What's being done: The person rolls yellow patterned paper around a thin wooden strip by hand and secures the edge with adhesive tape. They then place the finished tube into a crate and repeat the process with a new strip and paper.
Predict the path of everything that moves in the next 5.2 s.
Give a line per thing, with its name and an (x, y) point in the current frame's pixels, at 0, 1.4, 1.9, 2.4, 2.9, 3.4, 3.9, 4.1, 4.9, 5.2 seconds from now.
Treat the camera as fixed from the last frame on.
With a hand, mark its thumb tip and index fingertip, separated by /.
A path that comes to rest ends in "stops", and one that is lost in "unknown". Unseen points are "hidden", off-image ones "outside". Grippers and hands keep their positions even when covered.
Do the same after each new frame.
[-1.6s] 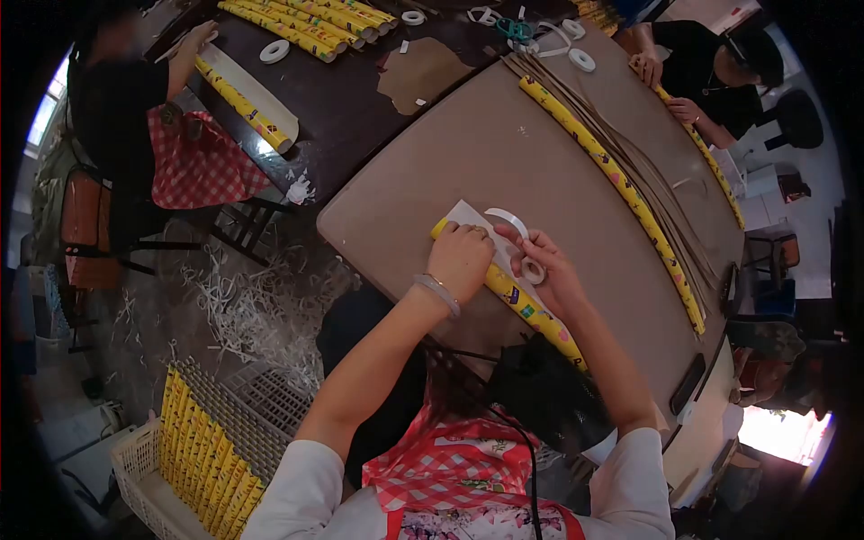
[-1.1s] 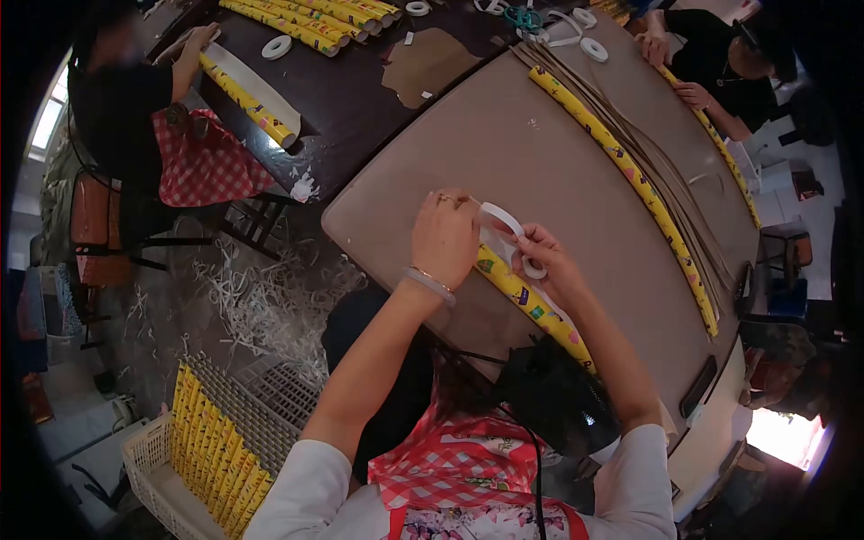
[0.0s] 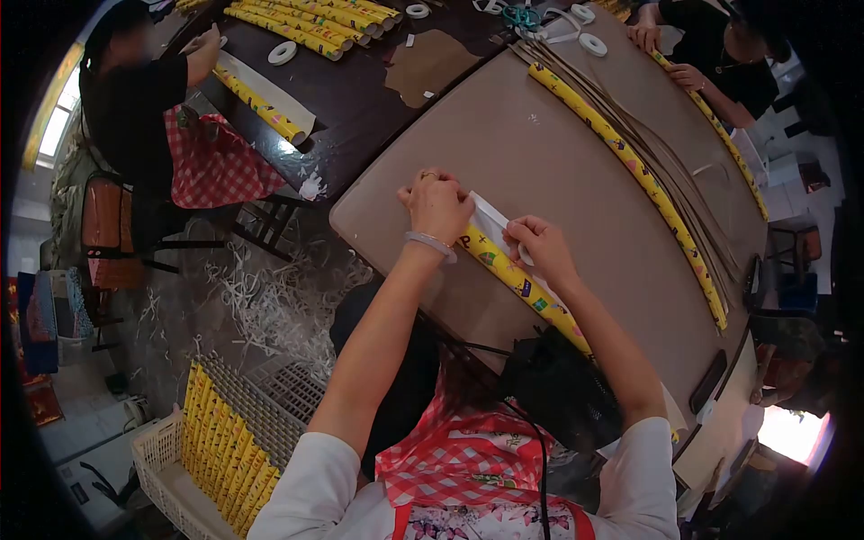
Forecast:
right hand: (512, 225)/(508, 235) (513, 224)/(509, 234) (513, 223)/(509, 233) (514, 221)/(509, 233) (514, 222)/(509, 229) (514, 226)/(509, 233) (524, 232)/(526, 248) (523, 235)/(530, 247) (524, 237)/(528, 243) (527, 237)/(526, 240)

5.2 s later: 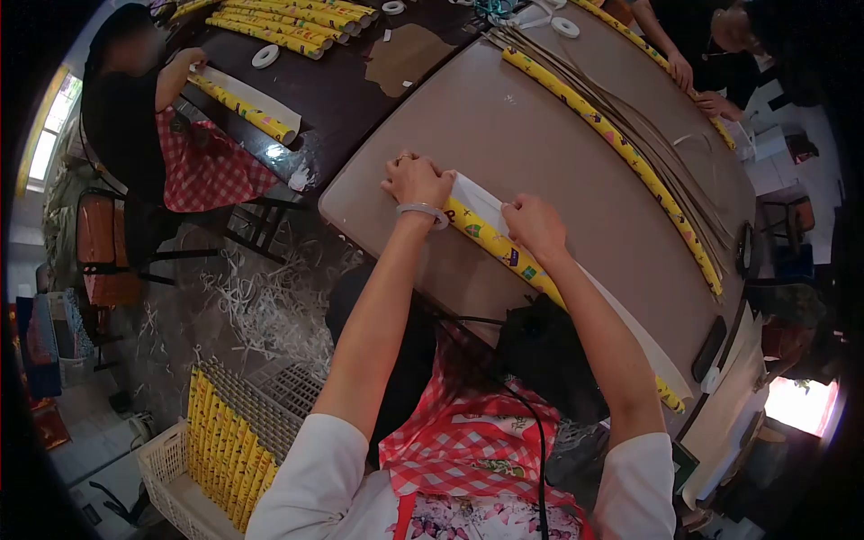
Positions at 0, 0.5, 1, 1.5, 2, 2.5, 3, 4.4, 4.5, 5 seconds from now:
yellow patterned paper tube with white flap: (539, 277) (538, 276) (544, 280) (547, 286) (539, 276) (540, 274) (569, 299) (559, 292) stops
left hand: (449, 176)/(435, 176) (450, 176)/(437, 176) (449, 176)/(437, 174) (469, 184)/(439, 180) (464, 187)/(436, 167) (461, 185)/(439, 160) (448, 169)/(435, 157) (487, 194)/(485, 183) stops

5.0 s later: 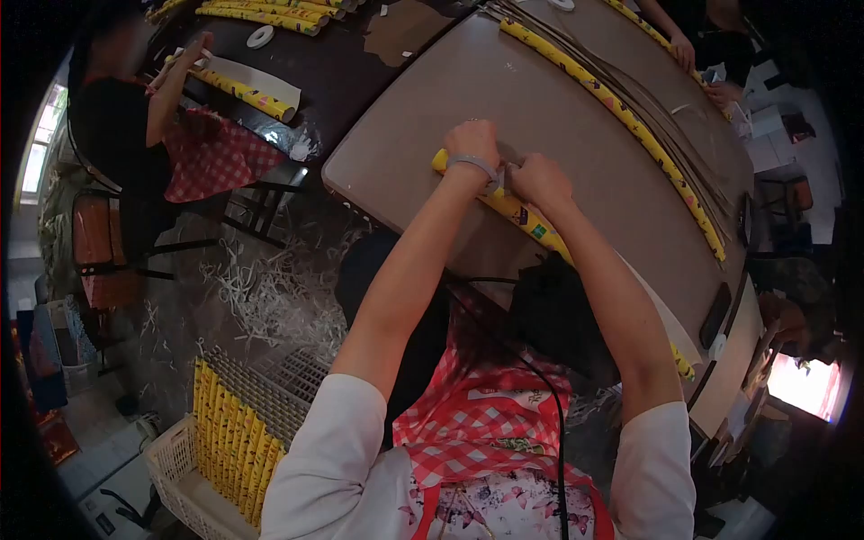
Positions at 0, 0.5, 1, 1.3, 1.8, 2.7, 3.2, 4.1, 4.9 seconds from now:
white adhesive tape roll: (505, 175) (541, 192) (556, 198) (563, 196) (586, 220) (611, 245) (607, 244) (602, 244) (596, 240)
right hand: (509, 174)/(520, 182) (524, 165)/(537, 190) (536, 178)/(556, 205) (542, 185)/(561, 202) (586, 194)/(577, 212) (602, 236)/(605, 241) (601, 238)/(606, 241) (598, 239)/(602, 241) (593, 236)/(599, 238)

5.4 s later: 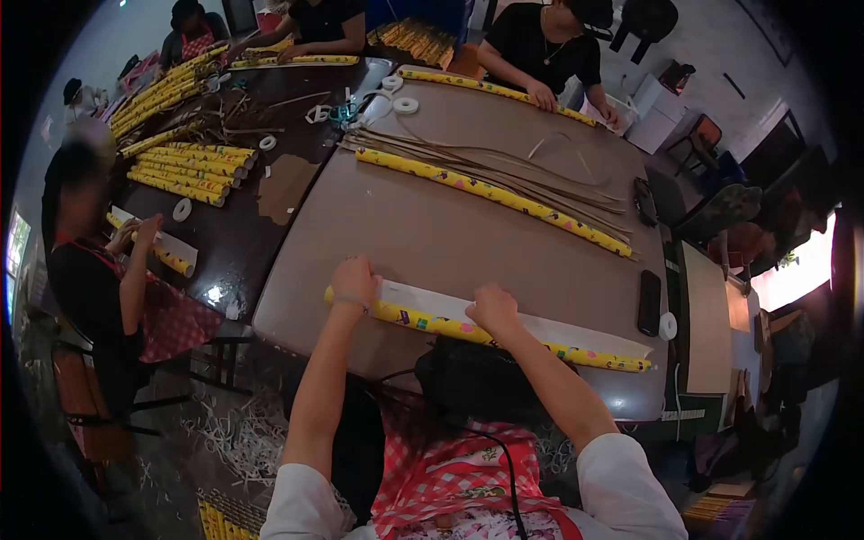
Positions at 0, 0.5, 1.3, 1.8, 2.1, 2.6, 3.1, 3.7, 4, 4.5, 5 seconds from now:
white adhesive tape roll: hidden hidden hidden hidden hidden hidden hidden (483, 305) (509, 311) (535, 320) (577, 328)
yellow patterned paper tube with white flap: (479, 333) (473, 333) (472, 330) (474, 331) (472, 330) (473, 331) (474, 331) (478, 333) (482, 335) (489, 337) (501, 340)
left hand: (375, 277)/(367, 273) (394, 281)/(369, 272) (393, 285)/(371, 273) (366, 275)/(364, 269) (397, 269)/(378, 264) (364, 276)/(349, 266) (447, 293)/(444, 291) (465, 302)/(456, 295) stops
right hand: (475, 307)/(480, 301) (473, 308)/(480, 302) (475, 307)/(480, 302) (472, 308)/(481, 303) (473, 308)/(480, 304) (472, 308)/(479, 302) (471, 307)/(480, 302) (474, 314)/(490, 301) (498, 325)/(510, 317) (528, 310)/(533, 324) (566, 323)/(570, 325)

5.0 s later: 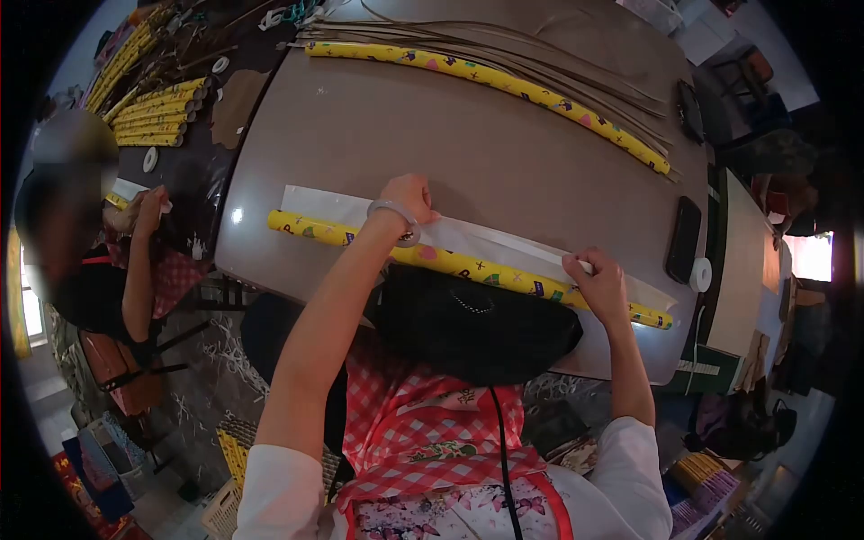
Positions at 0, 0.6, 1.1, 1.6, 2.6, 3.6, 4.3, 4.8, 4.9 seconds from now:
white adhesive tape roll: (583, 266) (574, 262) (571, 261) (570, 260) (567, 257) stops
left hand: (434, 217)/(421, 206) (434, 220)/(421, 209) (435, 219)/(422, 209) (432, 217)/(420, 204) (431, 215)/(423, 208) (356, 161)/(350, 160) (407, 196)/(402, 185) (546, 239)/(546, 237) (542, 239)/(546, 237)

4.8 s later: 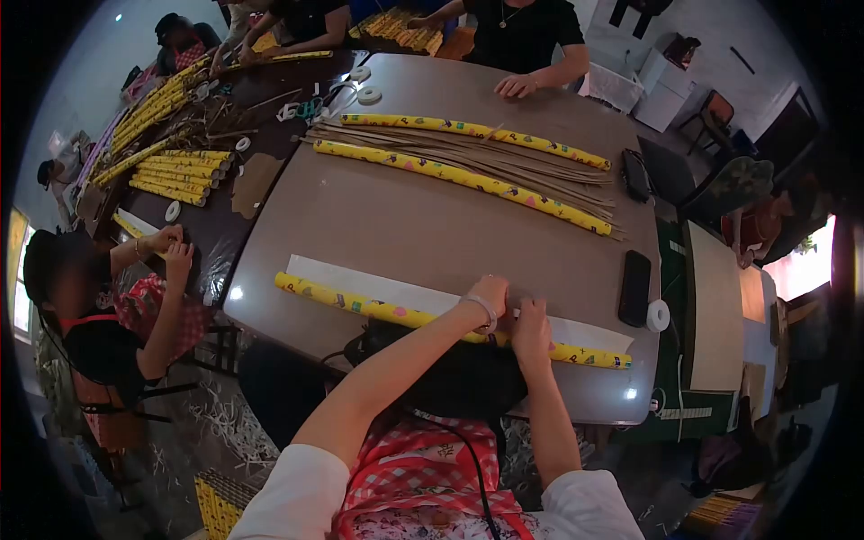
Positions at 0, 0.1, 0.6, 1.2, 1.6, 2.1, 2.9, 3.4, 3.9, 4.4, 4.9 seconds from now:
white adhesive tape roll: (516, 313) (515, 314) (561, 325) (598, 328) (593, 328) stops
yellow patterned paper tube with white flap: (452, 325) (452, 327) (462, 330) (468, 333) (469, 336) (468, 336) (467, 335) (471, 335) (478, 335) stops
left hand: (500, 301)/(501, 300) (497, 302)/(501, 301) (501, 307)/(498, 300) (499, 309)/(498, 301) (497, 308)/(496, 301) (498, 312)/(497, 304) (501, 312)/(498, 303) (509, 311)/(496, 298) (467, 266)/(465, 261) (511, 311)/(504, 287) (564, 319)/(565, 309)
right hand: (514, 314)/(522, 309) (515, 313)/(522, 306) (544, 318)/(559, 321) (589, 325)/(598, 328) (584, 325)/(596, 326) (585, 325)/(595, 325) (583, 324)/(593, 321) (583, 325)/(593, 317) (583, 327)/(593, 318) (582, 327)/(592, 319) (581, 333)/(593, 331)

